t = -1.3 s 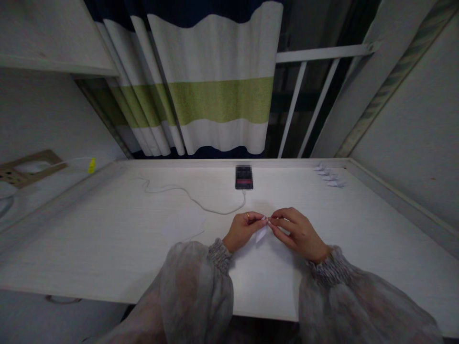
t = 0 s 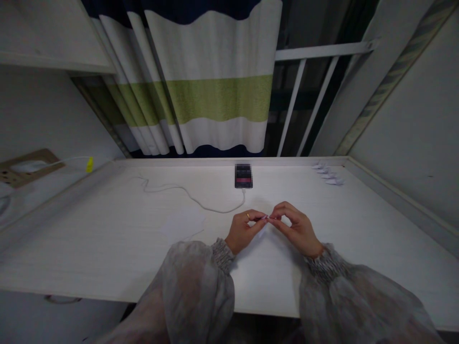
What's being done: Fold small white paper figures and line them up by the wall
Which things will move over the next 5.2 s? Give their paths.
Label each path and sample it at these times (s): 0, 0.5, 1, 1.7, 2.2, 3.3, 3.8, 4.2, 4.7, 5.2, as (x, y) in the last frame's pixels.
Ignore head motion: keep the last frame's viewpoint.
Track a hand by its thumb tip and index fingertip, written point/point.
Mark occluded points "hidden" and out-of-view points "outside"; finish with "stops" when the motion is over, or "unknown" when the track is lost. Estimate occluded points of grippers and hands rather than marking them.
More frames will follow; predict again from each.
left hand: (267, 220)/(268, 220) (268, 221)/(270, 221) (271, 224)/(270, 221) (269, 223)/(268, 224) (269, 222)/(266, 223) (270, 221)/(266, 218) (271, 223)/(266, 220) (268, 220)/(264, 218) (269, 225)/(266, 221) (267, 237)/(261, 224)
right hand: (270, 219)/(271, 221) (271, 218)/(270, 220) (274, 215)/(275, 220) (269, 216)/(270, 220) (269, 215)/(269, 218) (271, 219)/(273, 225) (272, 218)/(275, 226) (270, 218)/(269, 214) (275, 214)/(270, 214) (267, 229)/(268, 234)

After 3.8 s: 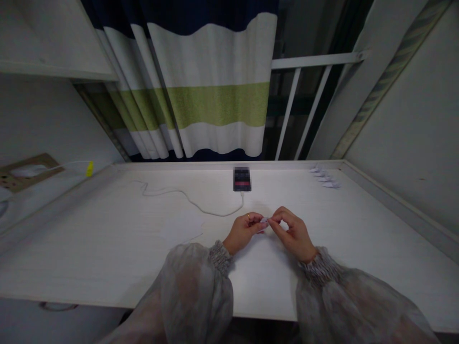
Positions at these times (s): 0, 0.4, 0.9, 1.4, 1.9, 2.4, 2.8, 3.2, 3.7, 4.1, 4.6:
white paper crane: (263, 223) (262, 220) (262, 224) (264, 235) (263, 234) (266, 236) (267, 234) stops
left hand: (269, 226)/(264, 223) (267, 222)/(262, 221) (267, 228)/(265, 224) (265, 239)/(260, 227) (265, 235)/(260, 233) (269, 236)/(263, 243) (268, 231)/(263, 240) (265, 227)/(261, 235) stops
right hand: (270, 220)/(273, 229) (268, 221)/(267, 217) (273, 217)/(268, 217) (265, 232)/(267, 237) (264, 230)/(269, 232) (265, 230)/(271, 240) (268, 230)/(271, 241) (268, 224)/(273, 237) stops

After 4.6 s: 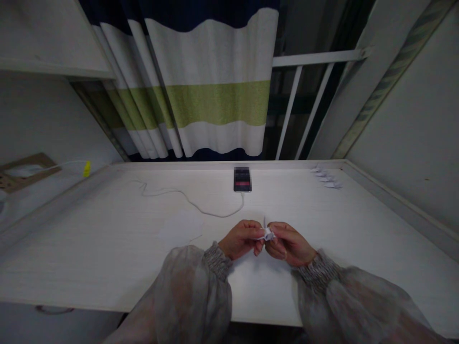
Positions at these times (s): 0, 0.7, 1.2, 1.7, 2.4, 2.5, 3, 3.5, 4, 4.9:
left hand: (264, 232)/(260, 239) (270, 231)/(267, 226) (268, 222)/(265, 219) (270, 227)/(265, 225) (269, 227)/(266, 226) (269, 227)/(265, 226) (269, 227)/(266, 227) (269, 226)/(266, 227) (269, 227)/(265, 227) (270, 230)/(267, 229)
right hand: (271, 226)/(277, 242) (270, 221)/(272, 233) (273, 229)/(264, 217) (272, 227)/(262, 220) (272, 224)/(267, 221) (273, 223)/(267, 219) (274, 222)/(269, 222) (273, 222)/(267, 224) (276, 220)/(269, 221) (278, 219)/(274, 221)

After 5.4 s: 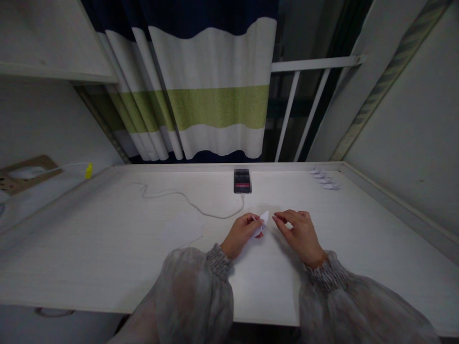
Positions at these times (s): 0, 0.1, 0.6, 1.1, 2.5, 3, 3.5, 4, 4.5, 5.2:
white paper crane: (261, 224) (258, 221) (259, 220) (266, 221) (275, 239) (275, 246) (271, 251) (264, 229) (262, 230) (262, 232)
left hand: (264, 221)/(261, 224) (261, 217)/(259, 221) (263, 217)/(259, 218) (263, 219)/(260, 216) (261, 228)/(256, 234) (266, 227)/(269, 233) (270, 248)/(270, 235) (265, 227)/(259, 217) (266, 226)/(260, 220) (266, 228)/(262, 219)
right hand: (274, 219)/(272, 218) (272, 221)/(268, 223) (263, 224)/(266, 225) (272, 219)/(270, 219) (275, 231)/(274, 234) (276, 237)/(275, 240) (269, 239)/(267, 241) (272, 230)/(262, 217) (269, 229)/(263, 224) (270, 226)/(266, 226)

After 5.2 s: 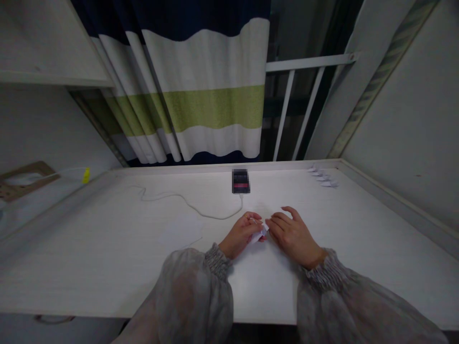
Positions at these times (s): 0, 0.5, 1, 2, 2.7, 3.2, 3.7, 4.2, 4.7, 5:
right hand: (269, 226)/(265, 225) (269, 229)/(263, 228) (268, 230)/(262, 227) (272, 226)/(264, 223) (272, 224)/(265, 226) (272, 225)/(265, 223) (273, 224)/(266, 222) (273, 223)/(267, 221) (274, 223)/(266, 225) (277, 223)/(269, 213)

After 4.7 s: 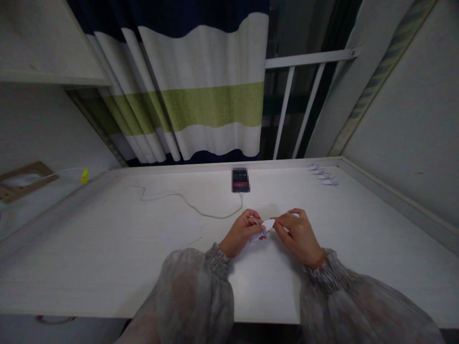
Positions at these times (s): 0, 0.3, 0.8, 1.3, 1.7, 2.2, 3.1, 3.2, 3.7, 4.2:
white paper crane: (264, 228) (262, 227) (261, 226) (264, 219) (264, 220) (268, 217) (269, 221) (270, 221) (269, 244) (273, 254)
left hand: (268, 228)/(259, 219) (265, 224)/(256, 217) (265, 221)/(256, 216) (271, 227)/(264, 230) (271, 228)/(266, 232) (271, 229)/(267, 230) (274, 232)/(270, 237) (274, 234)/(272, 237) (265, 222)/(264, 233) (269, 232)/(264, 242)
right hand: (275, 221)/(267, 224) (278, 222)/(270, 211) (268, 226)/(271, 228) (272, 221)/(273, 225) (272, 221)/(274, 225) (271, 216)/(271, 219) (271, 219)/(274, 225) (272, 217)/(274, 224) (268, 236)/(272, 241) (271, 249)/(279, 248)

